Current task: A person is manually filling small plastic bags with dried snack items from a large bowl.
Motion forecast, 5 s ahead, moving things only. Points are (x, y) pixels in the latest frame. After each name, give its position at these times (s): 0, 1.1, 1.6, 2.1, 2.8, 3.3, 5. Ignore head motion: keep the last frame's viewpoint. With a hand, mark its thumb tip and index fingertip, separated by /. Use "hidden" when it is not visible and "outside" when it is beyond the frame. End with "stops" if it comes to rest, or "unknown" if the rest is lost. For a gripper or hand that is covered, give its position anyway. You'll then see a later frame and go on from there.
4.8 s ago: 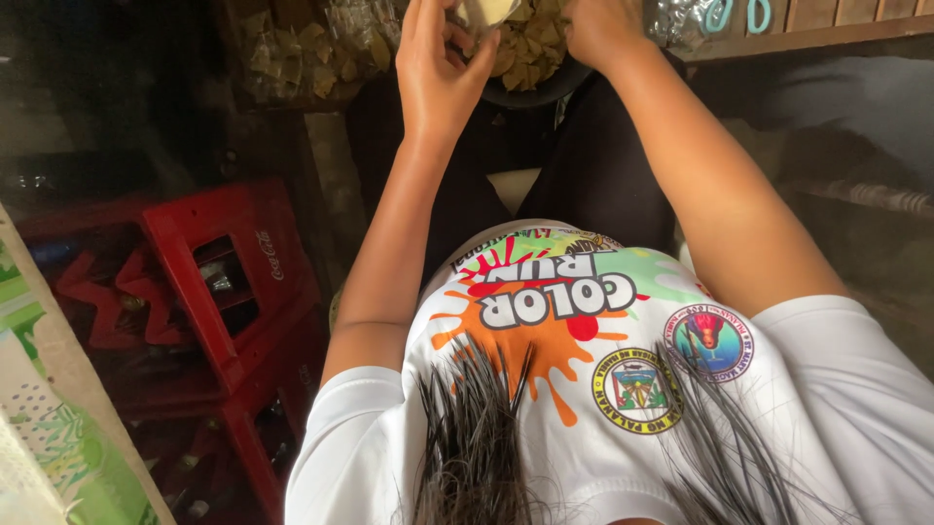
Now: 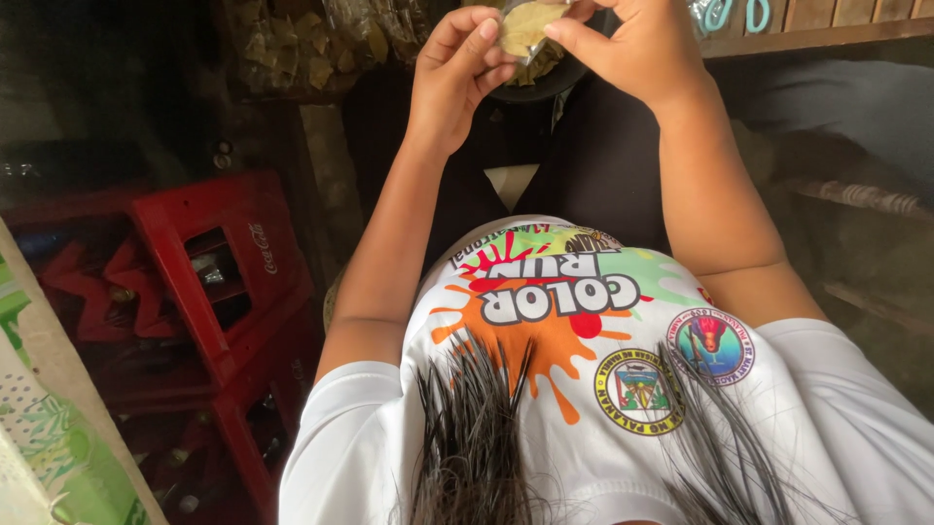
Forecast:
small clear plastic bag filled with dried leaves: (531, 29) (484, 49) (334, 30) (236, 18) (244, 9) (249, 15) hidden
left hand: (492, 27)/(495, 21) (495, 42)/(501, 43) unknown
right hand: (556, 24)/(564, 17) (548, 55)/(542, 15) (690, 23)/(700, 7) (690, 24)/(688, 3) (709, 15)/outside (701, 7)/(720, 1) unknown

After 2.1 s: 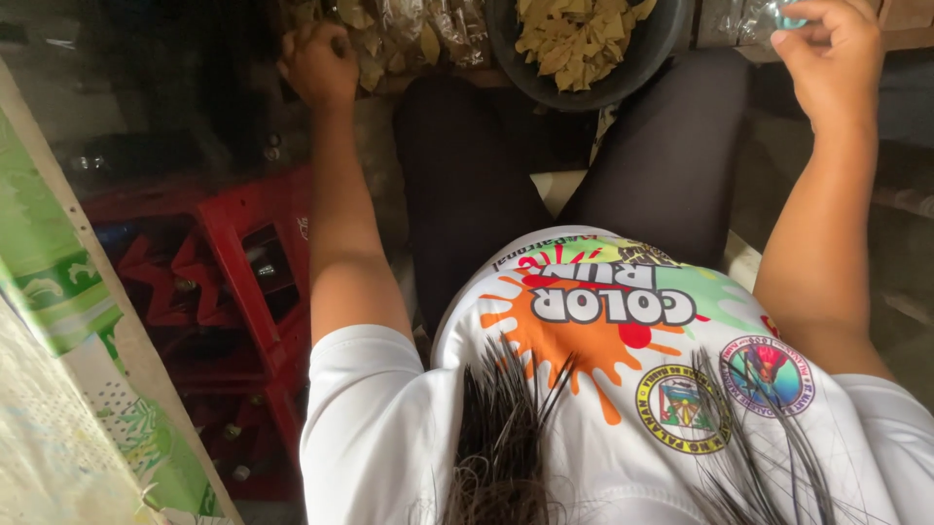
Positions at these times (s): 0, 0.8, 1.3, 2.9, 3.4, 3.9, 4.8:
left hand: (341, 47)/(348, 38) (368, 16)/outside (370, 17)/(371, 1) (385, 13)/outside (367, 56)/(361, 26) (380, 58)/(373, 30) (448, 63)/(454, 33)
right hand: (782, 34)/(783, 12) (803, 22)/(804, 0) (793, 9)/(814, 0) unknown

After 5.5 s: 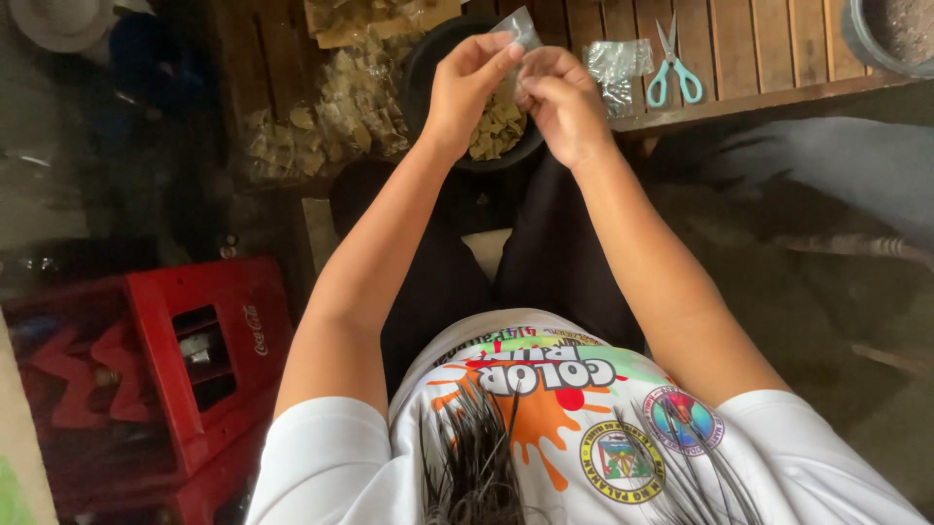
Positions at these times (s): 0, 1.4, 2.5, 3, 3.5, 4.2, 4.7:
small empty clear plastic bag: (517, 41) (467, 123) (475, 134) (469, 134) (463, 139) (475, 153) (468, 158)
left hand: (516, 53)/(515, 45) (454, 115)/(444, 81) (485, 166)/(474, 109) (458, 152)/(456, 151) (449, 157)/(442, 156) (455, 177)/(457, 165) (459, 169)/(452, 167)
right hand: (526, 82)/(530, 67) (472, 138)/(469, 114) (491, 145)/(489, 146) (481, 168)/(477, 137) (479, 175)/(473, 148) (488, 155)/(480, 152) (481, 166)/(477, 169)

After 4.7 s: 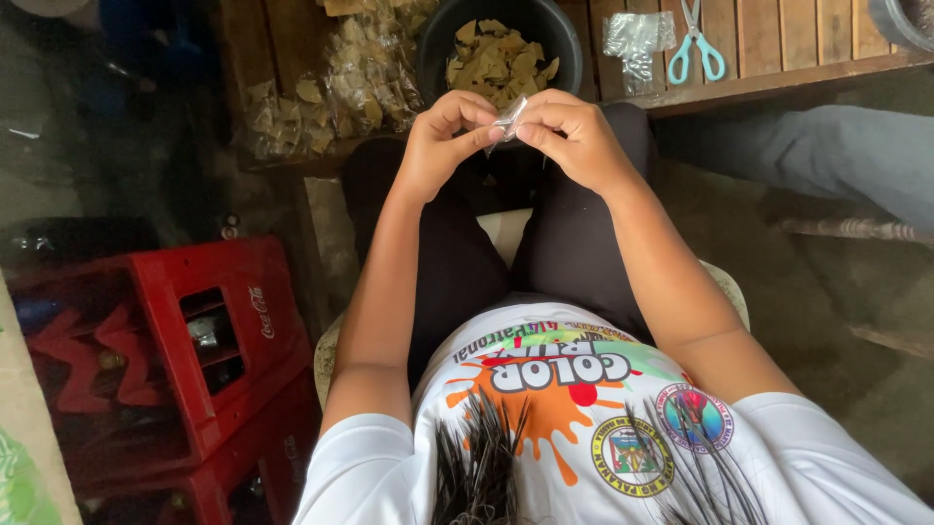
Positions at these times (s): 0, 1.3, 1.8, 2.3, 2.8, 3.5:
small empty clear plastic bag: (508, 121) (504, 134) (511, 127) (481, 75) (436, 66) (416, 77)
black bowl of dried leaves: (499, 61) (499, 61) (499, 61) (499, 61) (499, 70) (499, 101)
left hand: (499, 132)/(492, 130) (500, 140)/(506, 116) (506, 127)/(510, 116) (462, 85)/(463, 79) (417, 81)/(421, 69) (398, 88)/(404, 80)
right hand: (520, 130)/(515, 134) (506, 156)/(489, 145) (512, 145)/(502, 133) (548, 65)/(534, 58) (494, 40)/(488, 21) (488, 34)/(486, 1)

